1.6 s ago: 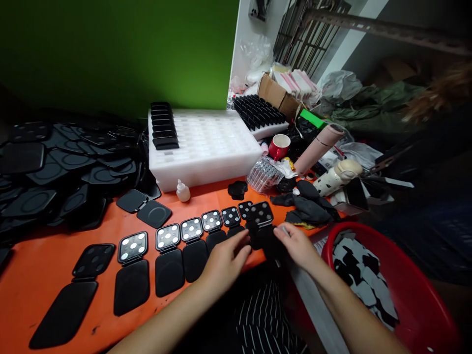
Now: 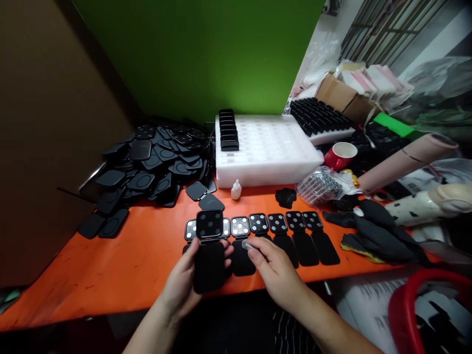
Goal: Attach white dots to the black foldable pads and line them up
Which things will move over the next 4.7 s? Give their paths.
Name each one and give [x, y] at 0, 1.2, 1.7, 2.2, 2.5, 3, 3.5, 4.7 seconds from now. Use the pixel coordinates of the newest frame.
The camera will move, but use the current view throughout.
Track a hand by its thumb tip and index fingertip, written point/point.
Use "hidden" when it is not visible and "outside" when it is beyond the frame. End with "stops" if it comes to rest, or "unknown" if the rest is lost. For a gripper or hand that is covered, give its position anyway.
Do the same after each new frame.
black foldable pad with white dots: [209, 252] [253, 252] [253, 277] [258, 285] [252, 289] [254, 306] [235, 275] [249, 280]
silver metal rod: [249, 247] hidden hidden [274, 289] [275, 296] [275, 310] [266, 304] [310, 310]
left hand: [204, 241]/[221, 237] [249, 277]/[244, 245] [252, 299]/[248, 254] [236, 329]/[255, 284] [255, 296]/[258, 272] [245, 314]/[263, 291] [240, 274]/[240, 268] [253, 286]/[252, 276]
right hand: [252, 252]/[243, 245] [252, 267]/[255, 272] [260, 267]/[256, 279] [262, 287]/[267, 302] [264, 282]/[263, 301] [266, 288]/[265, 305] [263, 282]/[253, 302] [306, 291]/[301, 295]

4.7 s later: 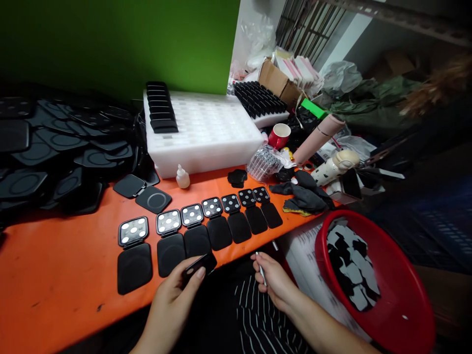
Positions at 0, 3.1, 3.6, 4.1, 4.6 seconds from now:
black foldable pad with white dots: [200, 266] [102, 274] stops
small white glue bottle: [182, 178] [182, 178] [182, 178] [239, 190] [277, 184]
right hand: [257, 256]/[254, 261] [205, 175]/[186, 185] [193, 167]/[172, 175] [240, 179]/[240, 180] [279, 175]/[274, 182]

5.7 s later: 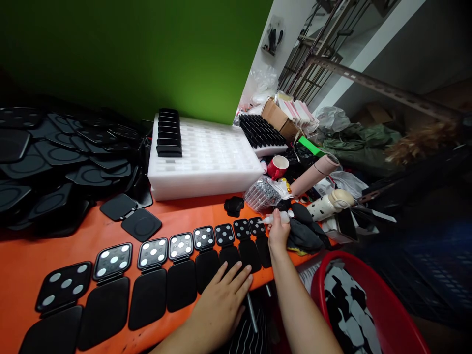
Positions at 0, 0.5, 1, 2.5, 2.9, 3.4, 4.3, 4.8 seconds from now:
small white glue bottle: [277, 218] [277, 218] [276, 217] [274, 223] [274, 222] [263, 225] [258, 219] [243, 224]
right hand: [278, 210]/[271, 215] [280, 210]/[273, 215] [275, 209]/[270, 214] [275, 215]/[270, 219] [275, 215]/[271, 219] [265, 217]/[259, 221] [258, 211]/[255, 215] [243, 217]/[238, 222]

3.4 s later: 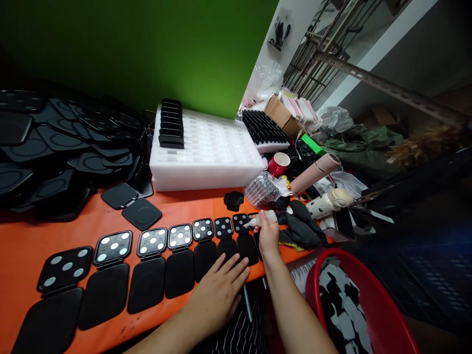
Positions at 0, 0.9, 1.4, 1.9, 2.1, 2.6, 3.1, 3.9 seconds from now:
small white glue bottle: [262, 219] [257, 213] [243, 217] [241, 214] [241, 211] [220, 219] [217, 213] [199, 219]
right hand: [264, 212]/[258, 216] [258, 205]/[254, 209] [243, 210]/[237, 215] [238, 208]/[233, 213] [237, 205]/[233, 212] [216, 212]/[212, 220] [213, 206]/[211, 212] [190, 214]/[190, 221]

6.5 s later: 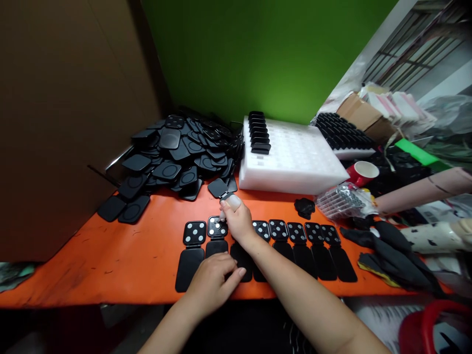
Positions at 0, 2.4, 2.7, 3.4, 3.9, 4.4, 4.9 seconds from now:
small white glue bottle: [230, 206] [265, 192] stops
right hand: [224, 201]/[222, 207] [308, 207]/[307, 201] [309, 208]/[311, 202] [347, 233]/[348, 242] [343, 232]/[343, 240] stops

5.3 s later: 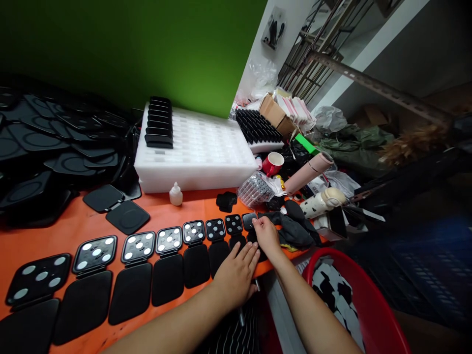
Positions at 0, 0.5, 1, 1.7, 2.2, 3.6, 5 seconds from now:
small black square cover: hidden hidden hidden hidden [228, 198] [233, 225] [233, 225]
right hand: [256, 219]/[257, 227] [250, 221]/[260, 227] [260, 220]/[262, 224] [256, 231]/[244, 221] [230, 206]/[228, 200] [236, 222]/[243, 227] [227, 205]/[233, 195]

